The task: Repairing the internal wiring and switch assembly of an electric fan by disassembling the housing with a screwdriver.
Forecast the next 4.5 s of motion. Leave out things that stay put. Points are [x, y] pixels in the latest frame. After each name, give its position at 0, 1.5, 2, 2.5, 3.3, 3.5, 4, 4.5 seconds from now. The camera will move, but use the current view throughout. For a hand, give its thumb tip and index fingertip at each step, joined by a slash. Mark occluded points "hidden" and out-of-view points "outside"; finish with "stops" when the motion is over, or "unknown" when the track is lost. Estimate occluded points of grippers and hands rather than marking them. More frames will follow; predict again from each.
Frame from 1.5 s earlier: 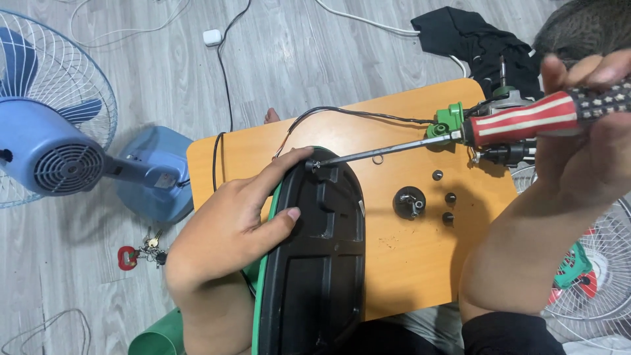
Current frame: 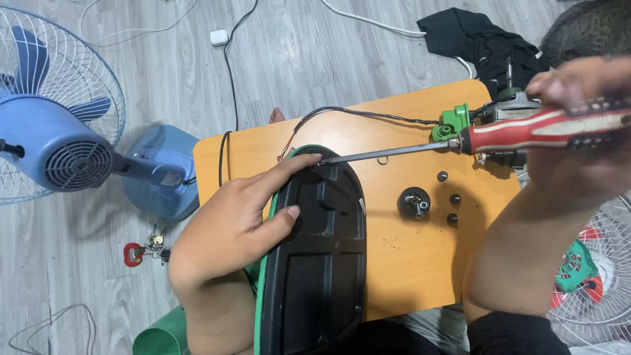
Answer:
screwdriver with stars-and-stripes handle: [478, 140] [496, 173] [366, 201] [363, 198] [360, 203] [362, 199] [508, 205] [502, 162]
green fan base housing: [263, 264] [261, 263] [266, 272] [268, 277] [274, 283] [275, 283] [271, 282] [272, 275]
left hand: [290, 218]/[310, 162] [287, 219]/[306, 157] [293, 234]/[307, 150] [298, 234]/[310, 150] [307, 236]/[320, 156] [308, 234]/[322, 156] [304, 235]/[339, 186] [297, 228]/[332, 183]
right hand: outside/[614, 115] outside/[630, 185] [322, 211]/[329, 155] [334, 188]/[326, 172] [340, 195]/[342, 181] [345, 196]/[347, 176] [590, 209]/[588, 206] outside

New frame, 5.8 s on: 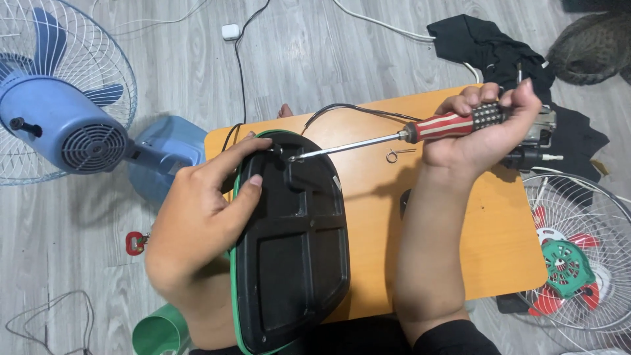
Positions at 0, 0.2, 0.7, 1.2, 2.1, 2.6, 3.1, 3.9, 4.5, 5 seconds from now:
screwdriver with stars-and-stripes handle: [414, 132] [418, 127] [404, 125] [400, 124] [406, 138] [438, 149] [460, 168] [461, 170] [505, 195] [494, 188]
green fan base housing: [234, 254] [230, 257] [228, 255] [229, 257] [227, 264] [220, 282] [227, 284] [228, 229] [226, 227] [232, 226]
black plastic base cover: [293, 235] [290, 232] [290, 232] [291, 231] [288, 242] [283, 239] [293, 229] [287, 220] [292, 222] [300, 222]
small black rubber foot with screw: [277, 150] [276, 147] [276, 149] [276, 149] [271, 156] [300, 153] [478, 187] stops
left hand: [254, 184]/[264, 146] [247, 182]/[265, 147] [247, 182]/[263, 148] [247, 182]/[264, 148] [254, 194]/[262, 154] [257, 163]/[255, 157] [269, 206]/[263, 161] [258, 228]/[260, 180] [253, 228]/[250, 181] [261, 223]/[257, 177]
right hand: [533, 89]/[513, 106] [537, 90]/[517, 104] [515, 88]/[498, 103] [506, 85]/[488, 101] [515, 102]/[495, 107] [557, 103]/[539, 109] [588, 97]/[573, 98] [357, 133]/[366, 137] [491, 190]/[490, 185] [476, 186]/[479, 182]

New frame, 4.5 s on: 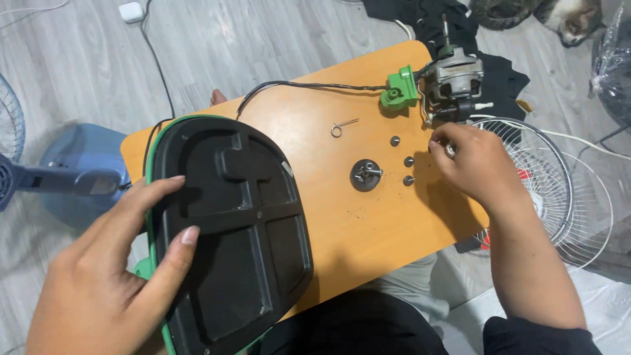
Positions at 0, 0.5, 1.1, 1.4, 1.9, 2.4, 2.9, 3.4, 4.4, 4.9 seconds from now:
screwdriver with stars-and-stripes handle: [451, 150] [439, 144] [505, 235] [403, 233] [417, 246] [389, 227] stops
green fan base housing: [150, 251] [156, 249] [162, 246] [165, 258] [163, 291] [174, 295] [172, 245] [188, 247] [246, 235] [258, 227]
black plastic base cover: [232, 227] [245, 225] [245, 225] [244, 231] [230, 242] [234, 238] [228, 240] [251, 236] [464, 184] [566, 237]
left hand: [185, 244]/[171, 191] [192, 238]/[177, 185] [189, 234]/[164, 150] [157, 211]/[174, 143] [170, 209]/[162, 137] [194, 206]/[173, 134] [218, 246]/[185, 131] [216, 289]/[209, 148] [230, 252]/[219, 145] [224, 231]/[219, 134]
right hand: [437, 147]/[436, 142] [424, 145]/[427, 140] [467, 234]/[464, 203] [381, 235]/[390, 220] [334, 235]/[331, 219] [279, 246]/[277, 212] [241, 230]/[243, 204] [261, 230]/[264, 210] [386, 168]/[381, 155] [443, 178]/[436, 167]

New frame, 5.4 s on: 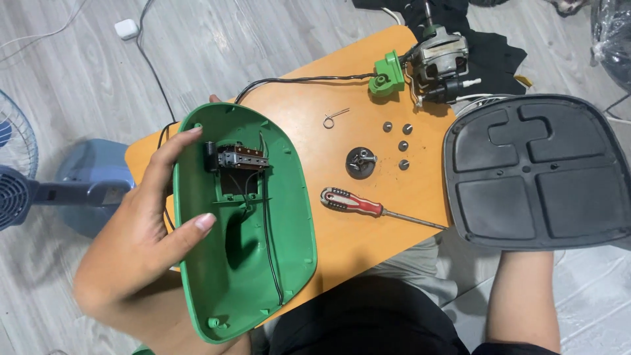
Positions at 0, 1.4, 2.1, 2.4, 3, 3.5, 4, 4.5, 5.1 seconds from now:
screwdriver with stars-and-stripes handle: [380, 210] [380, 210] [380, 210] [380, 210] [358, 206] [363, 217] [391, 148] [336, 98] [319, 88]
green fan base housing: [246, 219] [248, 221] [247, 222] [248, 222] [242, 218] [237, 222] [234, 227] [226, 222] [224, 220]
black plastic base cover: [537, 173] [480, 161] [461, 160] [461, 161] [407, 162] stops
left hand: [207, 223]/[197, 134] [213, 222]/[196, 135] [211, 227]/[196, 138] [210, 228]/[198, 138] [206, 231]/[186, 130] [200, 237]/[177, 128] [200, 241]/[175, 135] [190, 248]/[188, 142] [188, 246]/[181, 138]
right hand: [469, 175]/[455, 163] [545, 171]/[508, 157] [539, 163]/[541, 147] [506, 161]/[522, 135] [357, 218]/[352, 189] [369, 234]/[355, 187] [478, 123]/[502, 82] [402, 43]/[442, 12] [370, 31]/outside

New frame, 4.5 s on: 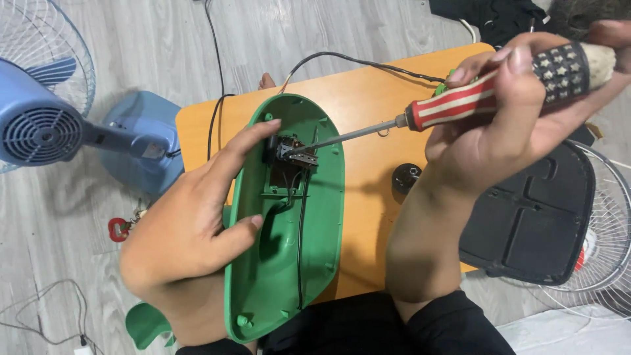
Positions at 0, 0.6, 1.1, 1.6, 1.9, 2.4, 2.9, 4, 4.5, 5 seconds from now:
screwdriver with stars-and-stripes handle: [429, 113] [411, 101] [405, 101] [404, 101] [401, 99] [400, 102] [392, 114] [392, 140] [386, 154] [384, 122]
left hand: [245, 231]/[268, 125] [244, 229]/[264, 120] [245, 228]/[265, 122] [246, 228]/[265, 122] [246, 228]/[265, 123] [246, 228]/[265, 122] [249, 223]/[260, 119] [249, 222]/[258, 120] [245, 220]/[248, 117] [251, 225]/[252, 121]
right hand: [524, 72]/[596, 50] [490, 50]/[557, 16] [478, 54]/[551, 14] [465, 55]/[541, 7] [457, 58]/[536, 6] [444, 64]/[522, 8] [460, 118]/[515, 41] [473, 156]/[485, 160] [523, 117]/[479, 87] [519, 98]/[531, 45]

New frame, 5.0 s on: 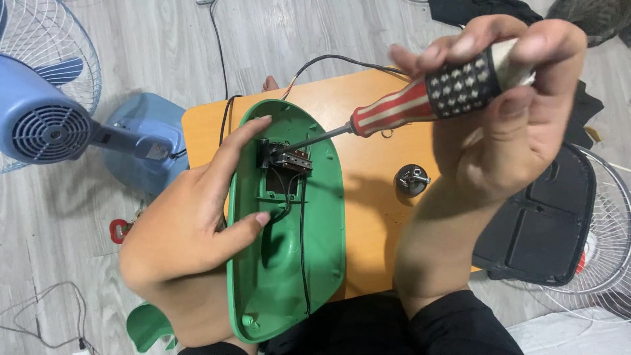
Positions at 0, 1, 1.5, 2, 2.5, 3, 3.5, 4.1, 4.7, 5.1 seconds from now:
screwdriver with stars-and-stripes handle: [385, 114] [377, 165] [386, 134] [386, 137] [388, 130] [386, 155] [381, 161] [389, 143] [392, 139] [386, 123]
right hand: [514, 97]/[525, 48] [494, 181]/[493, 139] [450, 136]/[473, 90] [483, 109]/[491, 79] [452, 150]/[491, 107] [509, 130]/[522, 117] [433, 200]/[494, 185] [439, 167]/[511, 110] [447, 134]/[547, 64] [440, 111]/[493, 62]

